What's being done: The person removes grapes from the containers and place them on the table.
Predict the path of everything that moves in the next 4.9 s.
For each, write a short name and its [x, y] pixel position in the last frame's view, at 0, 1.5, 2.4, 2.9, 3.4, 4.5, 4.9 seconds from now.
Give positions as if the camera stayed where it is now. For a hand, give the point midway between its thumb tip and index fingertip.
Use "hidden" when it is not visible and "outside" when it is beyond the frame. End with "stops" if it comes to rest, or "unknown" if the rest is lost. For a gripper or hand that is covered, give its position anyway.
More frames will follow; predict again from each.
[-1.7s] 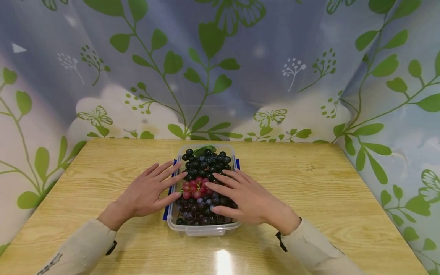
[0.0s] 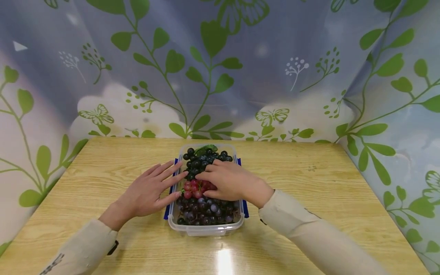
light red grape bunch: [201, 187] [198, 187] [198, 185] [204, 181] [215, 166] [256, 161] [261, 175]
right hand: [201, 184] [197, 185] [199, 183] [203, 179] [210, 161] [251, 154] [257, 164]

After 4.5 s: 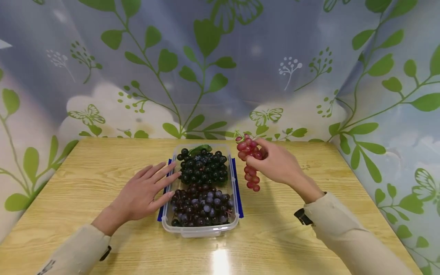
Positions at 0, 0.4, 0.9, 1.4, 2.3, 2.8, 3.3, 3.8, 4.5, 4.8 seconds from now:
light red grape bunch: [250, 161] [256, 174] [254, 186] [249, 188] [245, 189] [245, 191] [246, 193] [245, 189] stops
right hand: [245, 154] [251, 164] [250, 172] [250, 172] [244, 181] [242, 180] [245, 176] [250, 174] [253, 167] unknown

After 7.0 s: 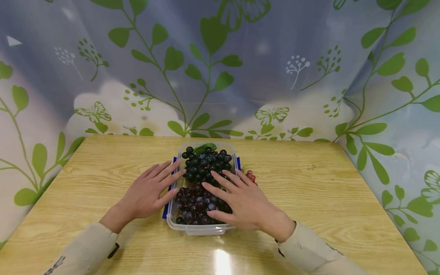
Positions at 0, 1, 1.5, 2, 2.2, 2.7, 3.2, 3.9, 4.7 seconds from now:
dusky blue-purple grape bunch: [206, 203] [206, 203] [206, 205] [206, 205] [206, 204] [206, 200] [206, 193] [215, 173] [253, 145]
right hand: [208, 195] [212, 200] [209, 201] [207, 201] [208, 201] [209, 194] [210, 184] [219, 166] [255, 136]

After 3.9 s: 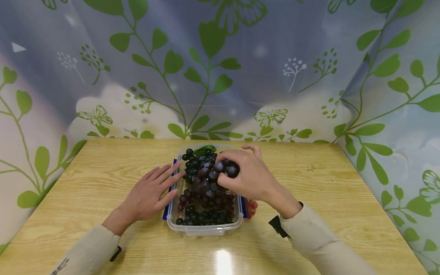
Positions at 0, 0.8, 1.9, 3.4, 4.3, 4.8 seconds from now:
dusky blue-purple grape bunch: [214, 174] [252, 146] [273, 155] [265, 184] [265, 191] [267, 192]
right hand: [218, 167] [253, 137] [273, 148] [267, 182] [267, 186] [268, 187]

